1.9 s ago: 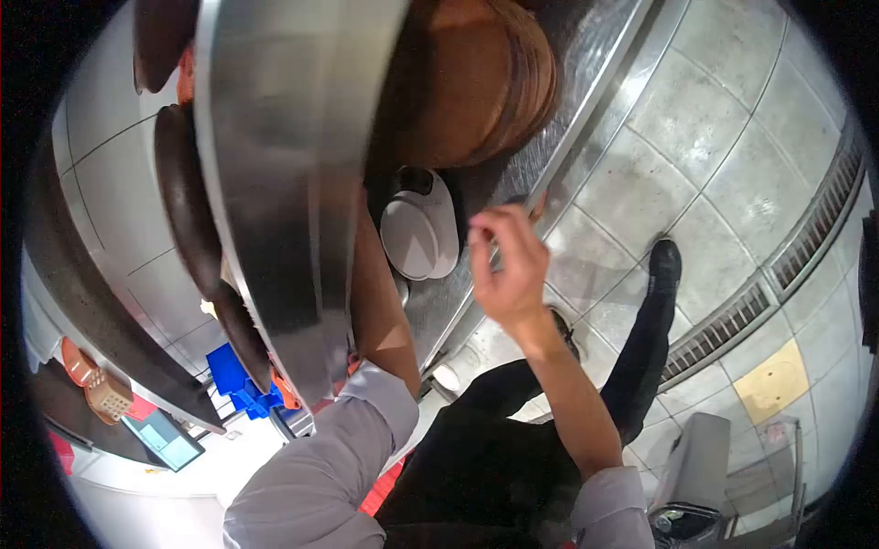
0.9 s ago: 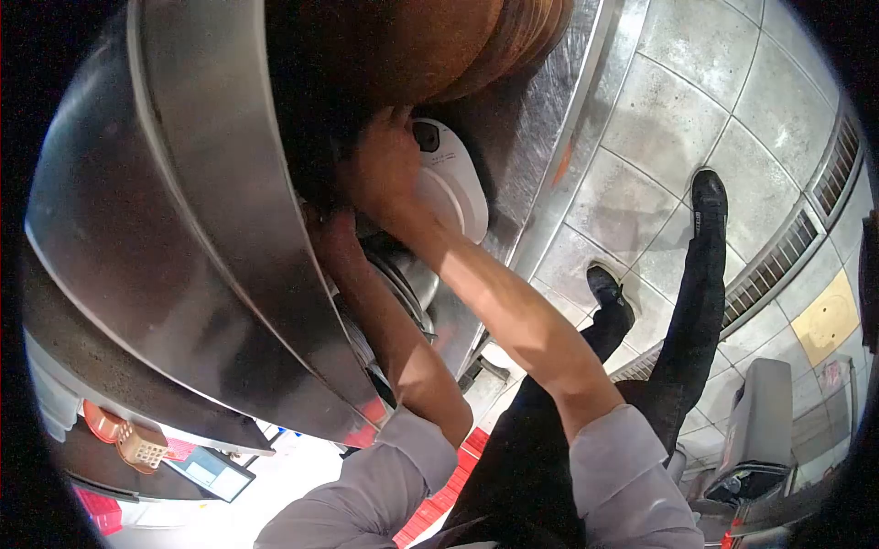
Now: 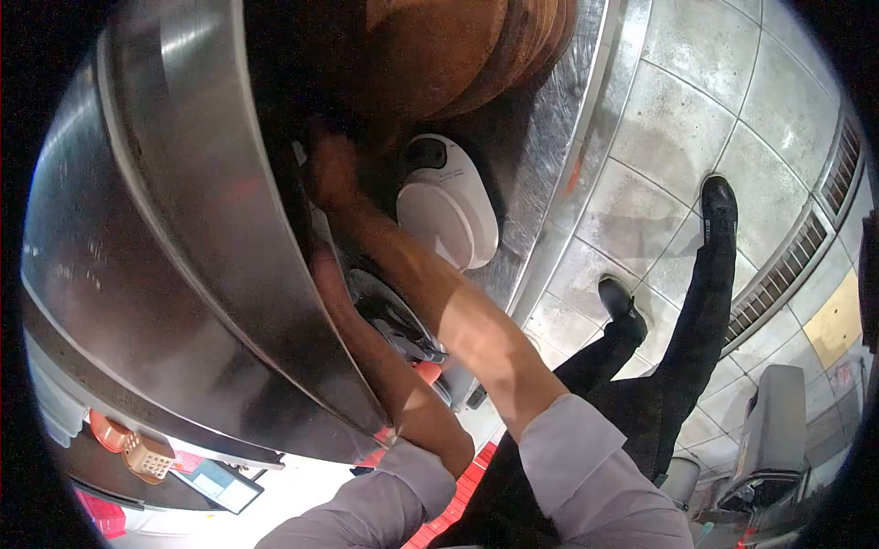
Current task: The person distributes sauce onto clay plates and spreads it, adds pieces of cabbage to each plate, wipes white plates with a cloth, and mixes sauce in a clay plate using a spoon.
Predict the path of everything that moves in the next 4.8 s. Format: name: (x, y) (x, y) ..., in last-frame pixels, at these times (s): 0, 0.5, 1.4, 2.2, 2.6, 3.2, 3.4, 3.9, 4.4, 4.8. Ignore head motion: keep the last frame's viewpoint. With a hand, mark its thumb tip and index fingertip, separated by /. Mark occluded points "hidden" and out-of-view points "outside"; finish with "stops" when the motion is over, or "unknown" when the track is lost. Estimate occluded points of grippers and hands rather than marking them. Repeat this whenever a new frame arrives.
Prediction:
small brown clay plate: hidden (369, 212) hidden outside (255, 489) (134, 411) (72, 362) hidden hidden hidden
left hand: (333, 258)/(315, 233) (349, 260)/(331, 237) (466, 204)/(442, 189) (249, 536)/(247, 535) (268, 503)/(273, 479) (163, 461)/(163, 435) (94, 428)/(100, 385) unknown
right hand: (312, 160)/(316, 137) (402, 235)/(398, 203) unknown

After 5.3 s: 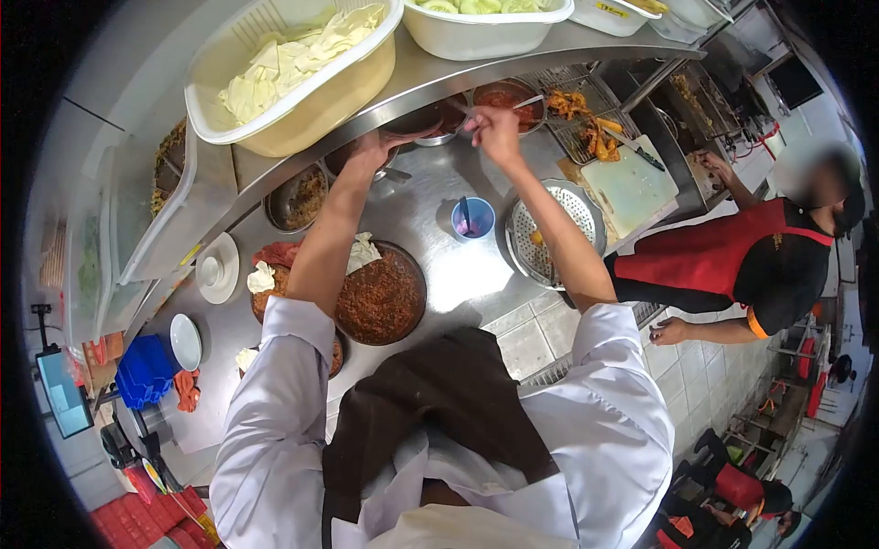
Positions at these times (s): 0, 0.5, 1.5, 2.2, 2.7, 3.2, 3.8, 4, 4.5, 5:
small brown clay plate: (402, 129) (392, 132) (395, 128) (383, 133) (327, 224) (327, 245) (364, 207) (348, 235) (301, 310) (267, 327)
metal serving spoon: (461, 107) (483, 98) (464, 100) (479, 105) (434, 108) (456, 114) stops
metal spoon: (466, 214) (466, 214) (466, 214) (466, 214) (466, 214) (466, 214) (390, 209) (359, 256) (309, 319) (273, 348)
left hand: (373, 97)/(406, 101) (362, 118)/(384, 111) (367, 112)/(390, 112) (343, 133)/(365, 123) (292, 241)/(310, 224) (292, 267)/(305, 248) (323, 223)/(341, 203) (305, 253)/(324, 229) (254, 320)/(277, 297) (235, 347)/(251, 322)
right hand: (480, 122)/(472, 112) (494, 115)/(484, 101) (489, 118)/(482, 112) (488, 106)/(481, 105) (442, 126)/(442, 120) (467, 139)/(470, 139) (434, 209)/(417, 193) (395, 245)/(378, 232) (352, 304)/(326, 294) (305, 347)/(291, 337)

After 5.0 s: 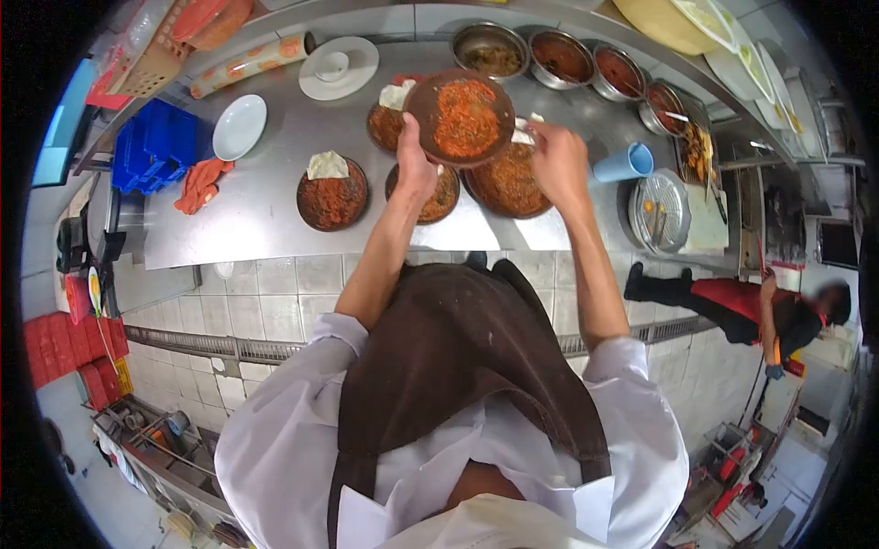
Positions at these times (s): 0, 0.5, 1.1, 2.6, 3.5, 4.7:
small brown clay plate: (459, 118) (443, 133) (424, 157) (365, 129) (339, 143) (328, 144)
metal spoon: (516, 126) (472, 144) (426, 119) (416, 141) (358, 133) (335, 124)
left hand: (405, 114)/(427, 107) (384, 113)/(419, 109) (368, 130)/(403, 129) (323, 151)/(338, 130) (291, 150)/(316, 135) (278, 156)/(303, 142)
right hand: (537, 150)/(520, 134) (524, 134)/(501, 124) (484, 116)/(458, 105) (443, 153)/(429, 139) (418, 118)/(396, 110) (390, 121)/(384, 122)

